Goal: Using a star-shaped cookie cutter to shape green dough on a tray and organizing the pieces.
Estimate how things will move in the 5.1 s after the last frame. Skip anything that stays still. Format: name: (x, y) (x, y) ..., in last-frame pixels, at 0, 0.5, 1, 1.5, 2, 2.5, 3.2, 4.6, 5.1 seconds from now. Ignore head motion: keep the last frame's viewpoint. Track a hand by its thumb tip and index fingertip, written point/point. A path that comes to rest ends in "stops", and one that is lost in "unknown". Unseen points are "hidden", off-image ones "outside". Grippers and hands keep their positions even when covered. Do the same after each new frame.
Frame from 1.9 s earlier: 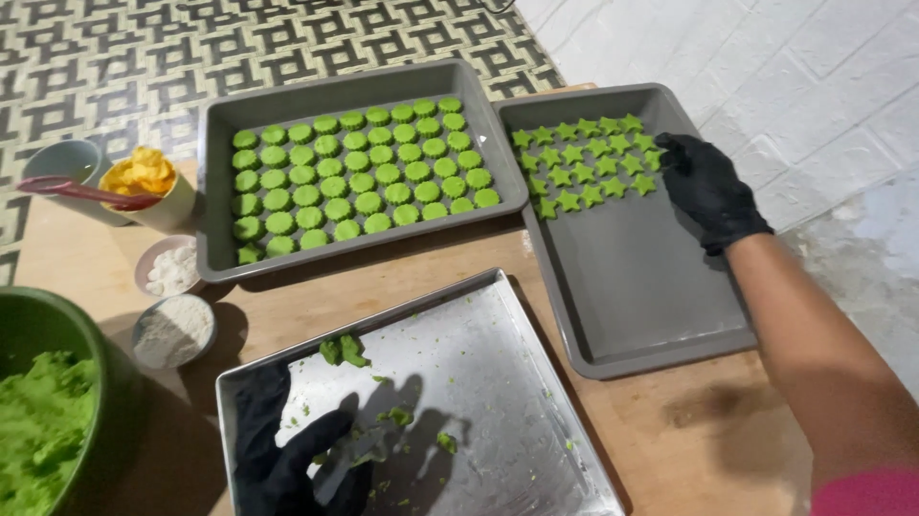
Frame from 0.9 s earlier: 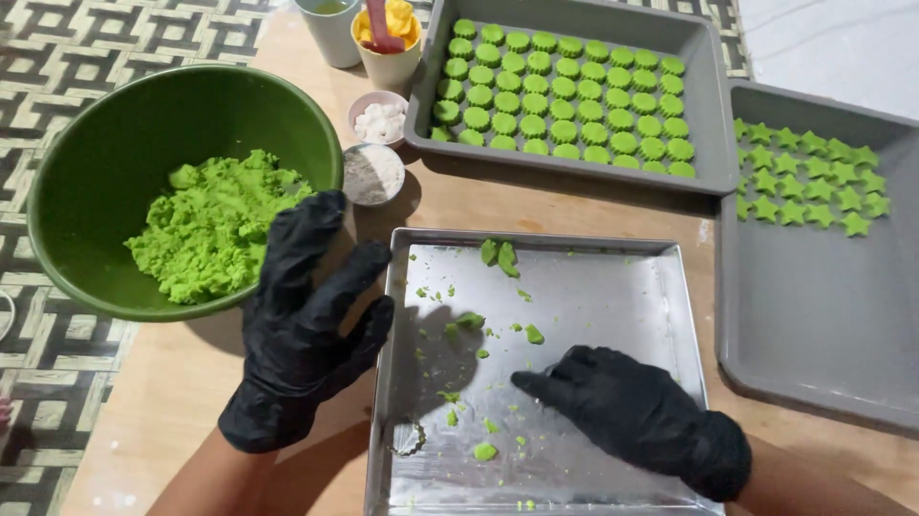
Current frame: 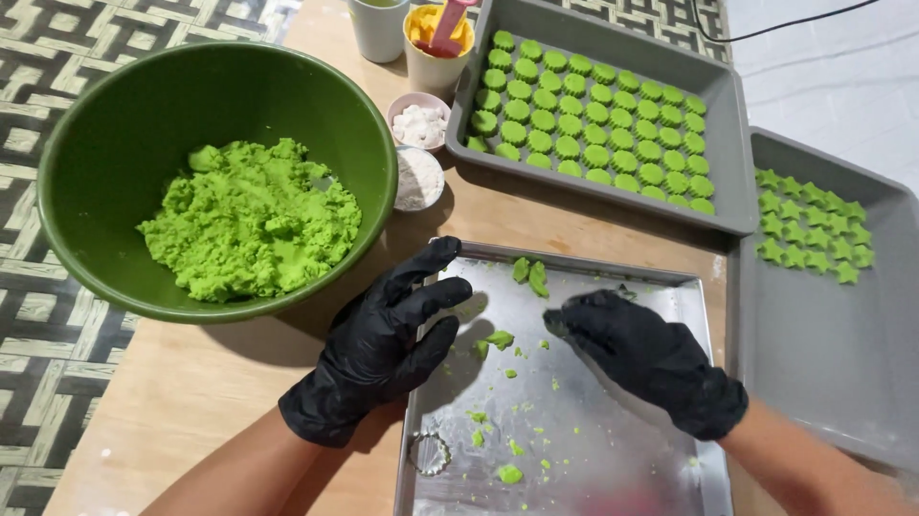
silver metal tray: (560, 394) (560, 394) (560, 394) (560, 394) (560, 394) (560, 394) (567, 380) (572, 407) (575, 408)
small lump of green dough: (531, 274) (527, 282) (522, 290) (513, 320) (487, 344) (488, 377) (490, 428) hidden (537, 378)
right hand: (574, 338)/(553, 318) (551, 300)/(516, 266) (535, 296)/(512, 269) (517, 334)/(495, 304) (516, 357)/(483, 324) (487, 364)/(463, 334) (512, 463)/(479, 431) (482, 392)/(474, 373) (539, 413)/(522, 349)

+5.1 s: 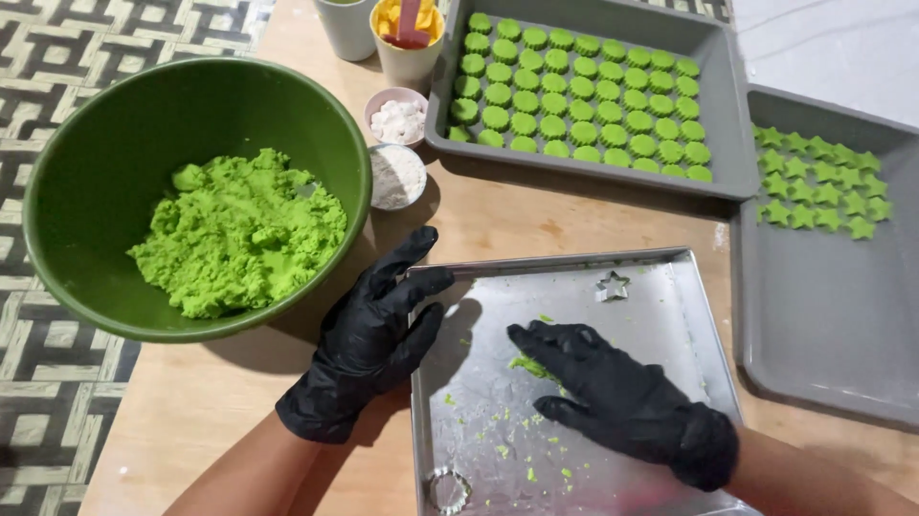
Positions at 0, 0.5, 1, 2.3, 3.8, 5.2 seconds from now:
small lump of green dough: (533, 367) hidden hidden (605, 301) hidden (656, 290)
left hand: (433, 306)/(450, 271) (436, 308)/(448, 270) (443, 308)/(458, 268) (435, 236)/(451, 209) (447, 237)/(461, 209) (451, 241)/(467, 215)
right hand: (537, 402)/(515, 339) (555, 380)/(503, 362) (567, 354)/(525, 325) (619, 297)/(590, 296) (648, 292)/(637, 336) (644, 257)/(627, 265)

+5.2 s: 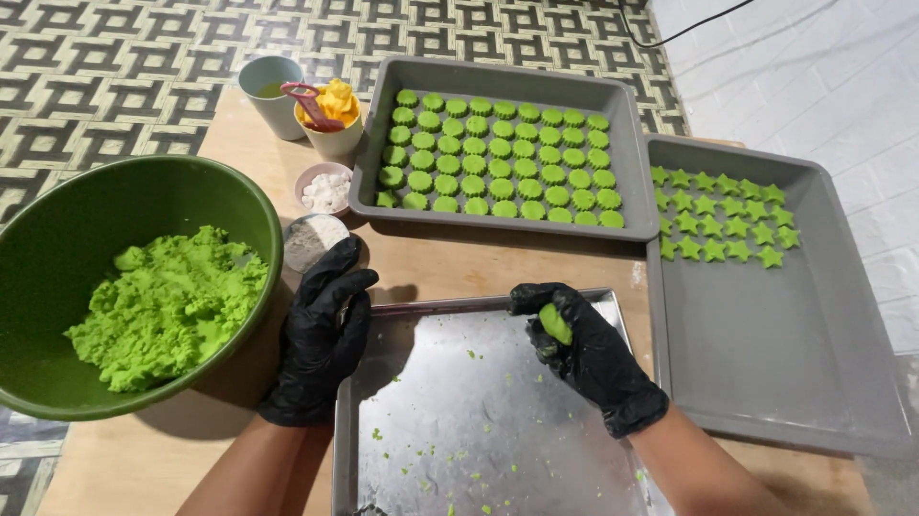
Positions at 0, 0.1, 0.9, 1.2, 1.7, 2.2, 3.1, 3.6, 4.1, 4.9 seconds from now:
small lump of green dough: (554, 324) (552, 357) (532, 353) (523, 347) (509, 336) (512, 354) (495, 391) (494, 395) (494, 399) (498, 387)
left hand: (361, 292)/(372, 268) (362, 291)/(373, 267) (360, 292)/(372, 272) (360, 291)/(374, 269) (363, 293)/(375, 266) (362, 293)/(374, 264) (368, 283)/(379, 256) (376, 287)/(384, 259) (377, 286)/(388, 259) (380, 288)/(391, 261)
right hand: (543, 294)/(529, 302) (536, 311)/(532, 323) (519, 346)/(500, 347) (540, 332)/(541, 379) (504, 352)/(488, 311) (494, 381)/(481, 335) (505, 337)/(491, 308) (440, 366)/(414, 324) (455, 345)/(434, 296) (524, 307)/(484, 270)

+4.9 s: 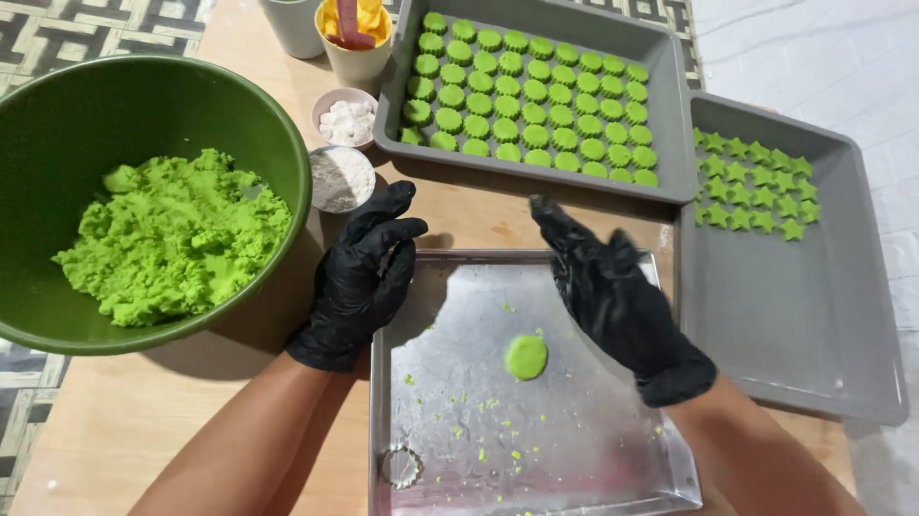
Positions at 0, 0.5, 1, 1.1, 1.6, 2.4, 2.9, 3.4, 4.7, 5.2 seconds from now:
left hand: (406, 243)/(421, 214) (411, 241)/(426, 213) (408, 243)/(423, 216) (409, 244)/(424, 215) (410, 243)/(427, 216) (410, 245)/(427, 217) (409, 246)/(426, 218) (407, 246)/(424, 218) (286, 278)/(366, 241) (295, 282)/(373, 248)
right hand: (567, 274)/(523, 231) (552, 324)/(538, 263) (524, 319)/(520, 253) (511, 310)/(506, 246) (494, 298)/(484, 239) (475, 314)/(462, 259) (471, 308)/(459, 254) (477, 301)/(465, 248) (481, 295)/(471, 243) (477, 290)/(468, 238)

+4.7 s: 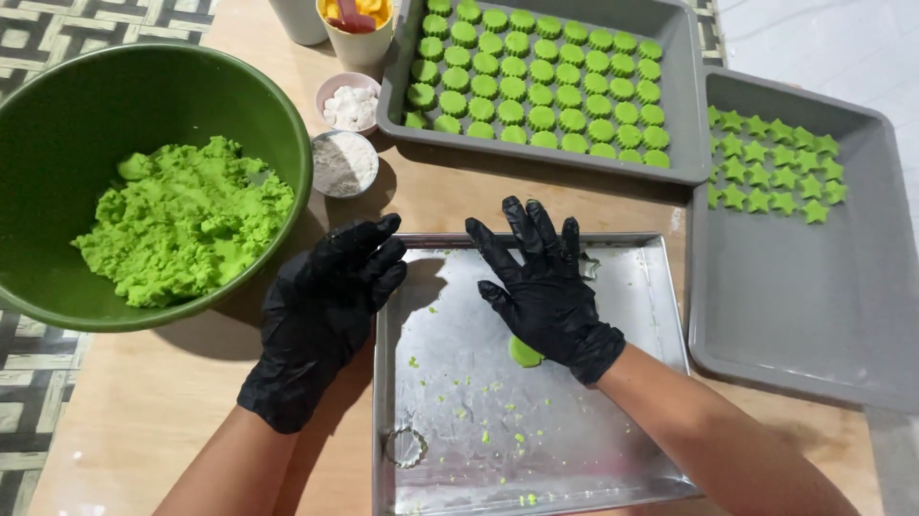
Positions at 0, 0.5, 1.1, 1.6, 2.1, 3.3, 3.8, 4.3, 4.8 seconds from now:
left hand: (290, 262)/(370, 226) (299, 266)/(377, 233) (317, 259)/(379, 235) (339, 256)/(383, 237) (369, 282)/(390, 244) (405, 319)/(406, 227) (402, 318)/(403, 224) (403, 319)/(410, 223) (393, 315)/(399, 226)
right hand: (485, 280)/(474, 227) (481, 276)/(471, 223) (475, 285)/(464, 235) (483, 281)/(473, 226) (509, 263)/(502, 205) (489, 290)/(473, 241) (492, 280)/(483, 226) (510, 261)/(507, 206) (528, 275)/(529, 207)

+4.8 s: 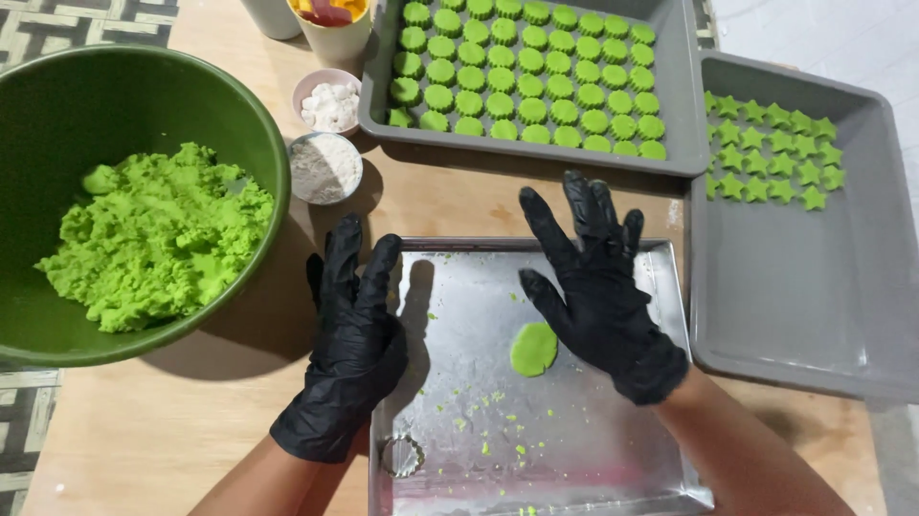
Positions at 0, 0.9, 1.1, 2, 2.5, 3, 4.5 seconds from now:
right hand: (526, 279)/(525, 208) (525, 340)/(523, 269) (524, 337)/(525, 264) (546, 392)/(533, 319) (534, 402)/(525, 322) (528, 410)/(517, 329) (532, 403)/(527, 321)

